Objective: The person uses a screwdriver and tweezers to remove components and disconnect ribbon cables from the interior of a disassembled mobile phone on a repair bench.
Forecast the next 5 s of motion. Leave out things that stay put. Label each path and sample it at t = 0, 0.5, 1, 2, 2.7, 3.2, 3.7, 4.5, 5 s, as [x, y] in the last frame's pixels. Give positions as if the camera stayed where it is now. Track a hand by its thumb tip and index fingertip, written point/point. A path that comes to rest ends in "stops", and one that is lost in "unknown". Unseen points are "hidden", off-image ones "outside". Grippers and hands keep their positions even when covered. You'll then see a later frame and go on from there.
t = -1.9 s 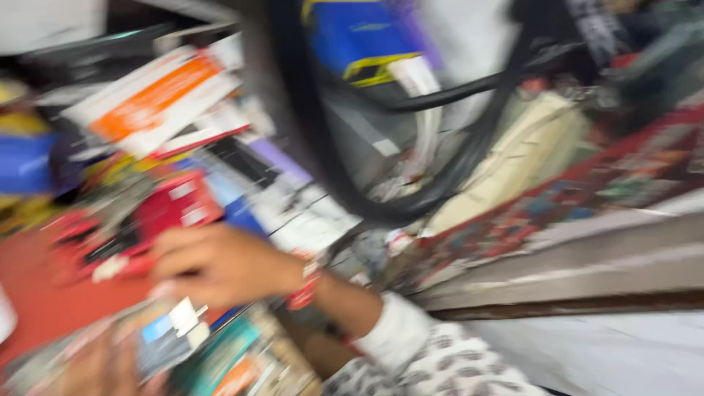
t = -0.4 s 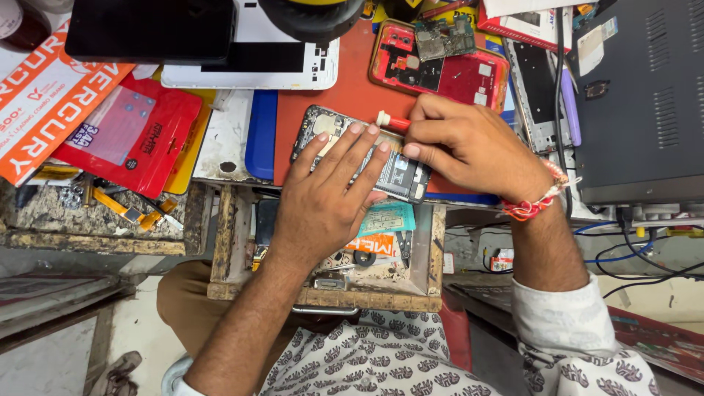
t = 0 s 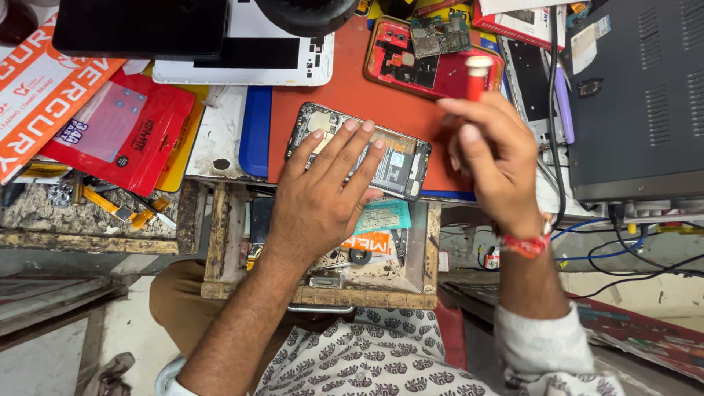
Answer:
opened smartphone with exposed battery: [359, 151] [357, 151] [354, 149] [351, 162] [358, 161] [360, 159] [349, 162] stops
red and white screwdriver: [474, 97] [504, 200] [537, 190] [458, 144] [447, 161] [450, 148] [501, 150] [435, 195] [495, 191]
left hand: [381, 194]/[380, 142] [388, 186]/[379, 138] [419, 195]/[412, 116] [418, 195]/[410, 138] [423, 190]/[415, 142] [424, 193]/[417, 133] [416, 197]/[412, 139] [416, 189]/[392, 169] [419, 195]/[395, 169]
right hand: [462, 128]/[451, 111] [464, 194]/[495, 176] [487, 180]/[492, 172] [448, 157]/[442, 141] [439, 172]/[439, 140] [449, 158]/[427, 151] [475, 162]/[474, 171] [434, 173]/[427, 147] [459, 158]/[457, 152]

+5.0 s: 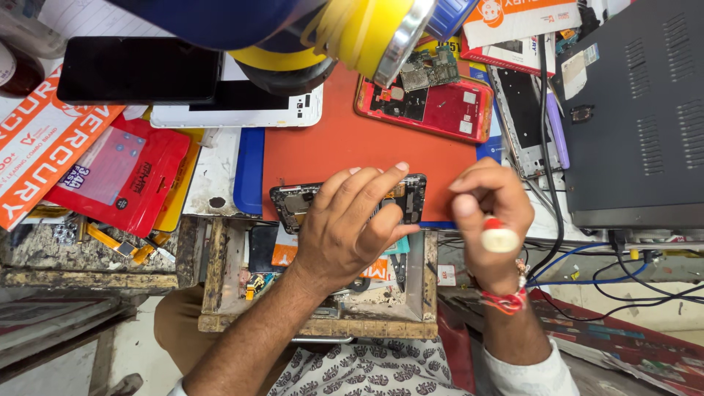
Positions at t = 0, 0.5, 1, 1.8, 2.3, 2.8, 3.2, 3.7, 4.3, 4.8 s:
opened smartphone with exposed battery: [348, 205] [352, 203] [393, 203] [415, 133] [356, 176] [350, 180] [344, 177] stops
red and white screwdriver: [494, 227] [523, 228] [502, 223] [504, 184] [505, 160] [482, 176] [469, 195] [483, 161] [485, 176] [484, 153]
small black phone speaker module: [415, 199] [418, 198] [440, 198] hidden hidden [410, 178] [408, 174] [409, 183] stops
left hand: [419, 229]/[392, 208] [420, 231]/[397, 202] [440, 227]/[423, 190] [469, 173]/[467, 114] [415, 205]/[396, 129] [416, 208]/[391, 165] [412, 206]/[392, 159] [409, 211]/[401, 148] [407, 210]/[398, 153] [406, 212]/[400, 154]
right hand: [456, 195]/[455, 187] [476, 193]/[462, 192] [478, 205]/[476, 189] [459, 97]/[462, 92] [445, 151]/[450, 149] [439, 162]/[452, 156] [431, 163]/[446, 158] [448, 158]/[456, 154] [439, 163]/[452, 159] [443, 152]/[451, 148]

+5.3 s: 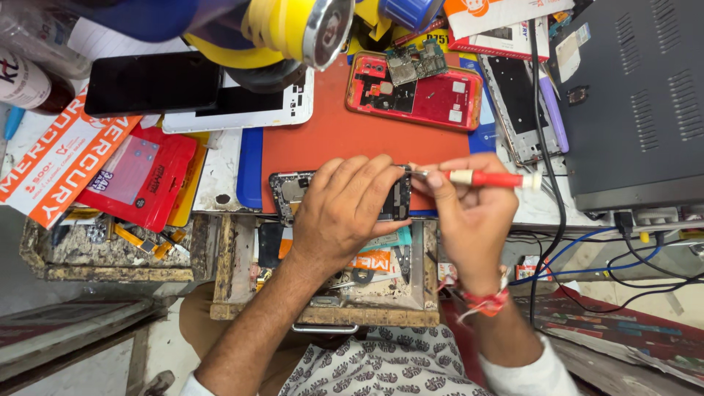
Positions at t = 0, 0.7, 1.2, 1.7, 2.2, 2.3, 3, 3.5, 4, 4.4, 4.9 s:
opened smartphone with exposed battery: [340, 196] [338, 199] [338, 198] [339, 195] [343, 193] [344, 193] [343, 186] [344, 188] [349, 203] [384, 361] [354, 382]
red and white screwdriver: [480, 178] [471, 161] [467, 149] [495, 160] [467, 179] [496, 184] [499, 208] [478, 167] [421, 162] [401, 169] [401, 169]
long metal tweezers: [540, 184] [540, 184] [540, 184] [540, 184] [540, 184] [540, 184] [540, 184] [540, 184] [540, 184] [540, 184] [524, 194]
small black phone speaker module: [403, 195] [400, 197] [399, 196] [399, 192] [399, 189] [401, 187] [403, 185] [401, 185] [401, 186] [393, 306] [347, 314]
left hand: [402, 227]/[393, 166] [402, 229]/[396, 168] [404, 228]/[397, 169] [404, 230]/[395, 161] [404, 226]/[393, 156] [401, 226]/[395, 154] [383, 222]/[398, 149] [394, 229]/[397, 154] [403, 226]/[393, 147] [428, 350]/[404, 292] [356, 334]/[350, 300]
right hand: [432, 175]/[444, 169] [431, 164]/[441, 159] [431, 158]/[437, 154] [459, 158]/[462, 156] [437, 173]/[438, 184] [472, 174]/[454, 186] [450, 212]/[461, 198] [477, 190]/[489, 160] [445, 169]/[446, 142] [535, 191]/[546, 184] [547, 213]/[551, 213]

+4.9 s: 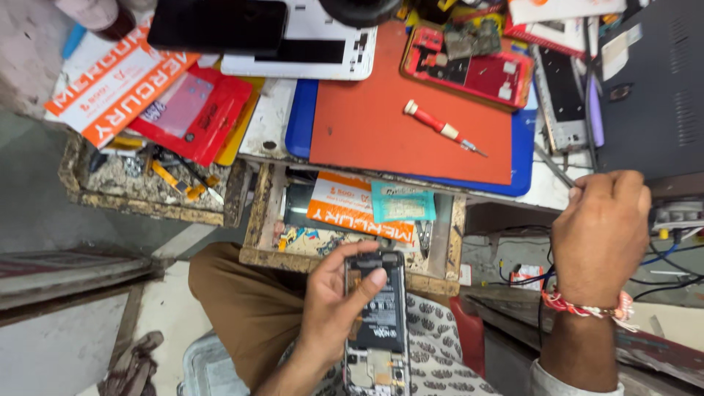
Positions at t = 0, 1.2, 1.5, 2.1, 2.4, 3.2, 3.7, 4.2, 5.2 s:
opened smartphone with exposed battery: [375, 322] [391, 334] [392, 337] [388, 344] [394, 340] [404, 324] [405, 327] [394, 331] [397, 347]
long metal tweezers: [559, 171] [516, 330] [517, 332] [444, 336] [514, 346] [526, 316] [526, 320] [459, 351] [469, 262]
small black phone speaker module: [375, 260] [398, 280] [401, 284] [402, 291] [404, 290] [414, 307] [418, 317] [407, 315] [406, 327]
left hand: [384, 278]/[378, 248] [406, 300]/[399, 266] [409, 304]/[402, 270] [414, 316]/[413, 285] [417, 311]/[411, 278] [428, 324]/[405, 298] [427, 335]/[399, 313] [418, 336]/[389, 316] [418, 346]/[396, 316]
right hand: [577, 192]/[582, 192] [462, 301]/[502, 298] [454, 307]/[485, 302] [437, 346]/[449, 337] [484, 327]/[508, 316] [474, 304]/[529, 300] [482, 316]/[522, 306] [436, 336]/[458, 334] [445, 302]/[460, 279]

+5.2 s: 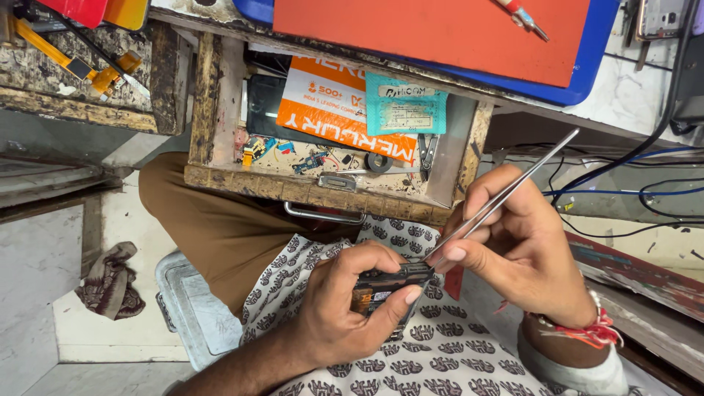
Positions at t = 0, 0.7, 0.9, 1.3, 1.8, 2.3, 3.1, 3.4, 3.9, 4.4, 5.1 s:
opened smartphone with exposed battery: [387, 297] [388, 305] [388, 305] [385, 304] [380, 296] [379, 291] [378, 292] [381, 288] [384, 285] [385, 293] [390, 29]
long metal tweezers: [502, 196] [488, 202] [486, 203] [519, 201] [462, 269] [439, 278] [434, 276] [511, 211] [519, 203] [672, 12] outside
small black phone speaker module: [400, 273] [397, 277] [397, 277] [394, 273] [388, 253] [385, 243] [390, 243] [444, 193] [449, 188] outside outside
left hand: [413, 294]/[389, 262] [410, 290]/[409, 261] [412, 291]/[408, 262] [411, 288]/[403, 256] [396, 265]/[399, 233] [373, 269]/[389, 227] [385, 256]/[389, 215] [382, 258]/[382, 193] [385, 259]/[387, 195] [389, 268]/[382, 201] outside
right hand: [453, 242]/[476, 212] [452, 246]/[473, 209] [453, 247]/[473, 208] [497, 224]/[487, 222] [423, 259]/[427, 241] [414, 263]/[423, 239] [423, 252]/[426, 229] [461, 208]/[459, 190] [467, 203]/[464, 181] outside outside

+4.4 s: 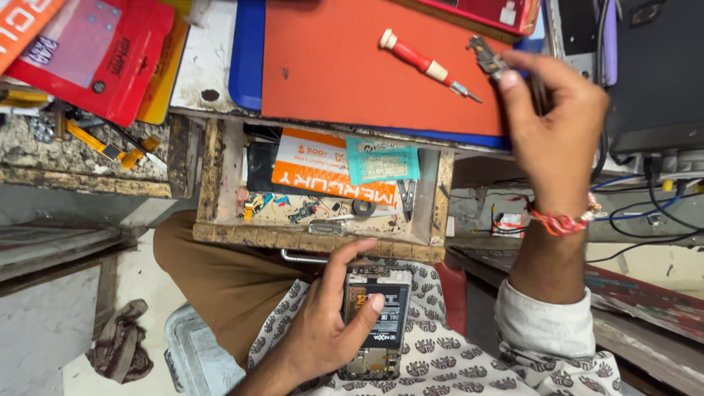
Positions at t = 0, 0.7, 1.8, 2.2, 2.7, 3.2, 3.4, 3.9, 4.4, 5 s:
opened smartphone with exposed battery: [375, 322] [354, 116] [373, 61] [371, 70] [370, 77] [371, 77] [371, 80] [372, 79] [376, 75] [378, 75]
long metal tweezers: [540, 97] [545, 10] [596, 4] stops
small black phone speaker module: [488, 58] outside stops
left hand: [377, 300]/[367, 241] [369, 91]/[350, 12] [437, 114]/outside [435, 116]/outside [440, 109]/outside [435, 62]/outside [434, 65]/outside [439, 60]/outside [434, 113]/outside [439, 124]/outside
right hand: [507, 79]/[515, 55] [465, 78]/[479, 52] [446, 67]/[456, 53] [448, 65]/[459, 57] [451, 65]/[461, 56] [454, 68]/[464, 72] [454, 70]/[466, 68] [452, 66]/[465, 61] [445, 97]/[465, 65] [457, 94]/[470, 68]

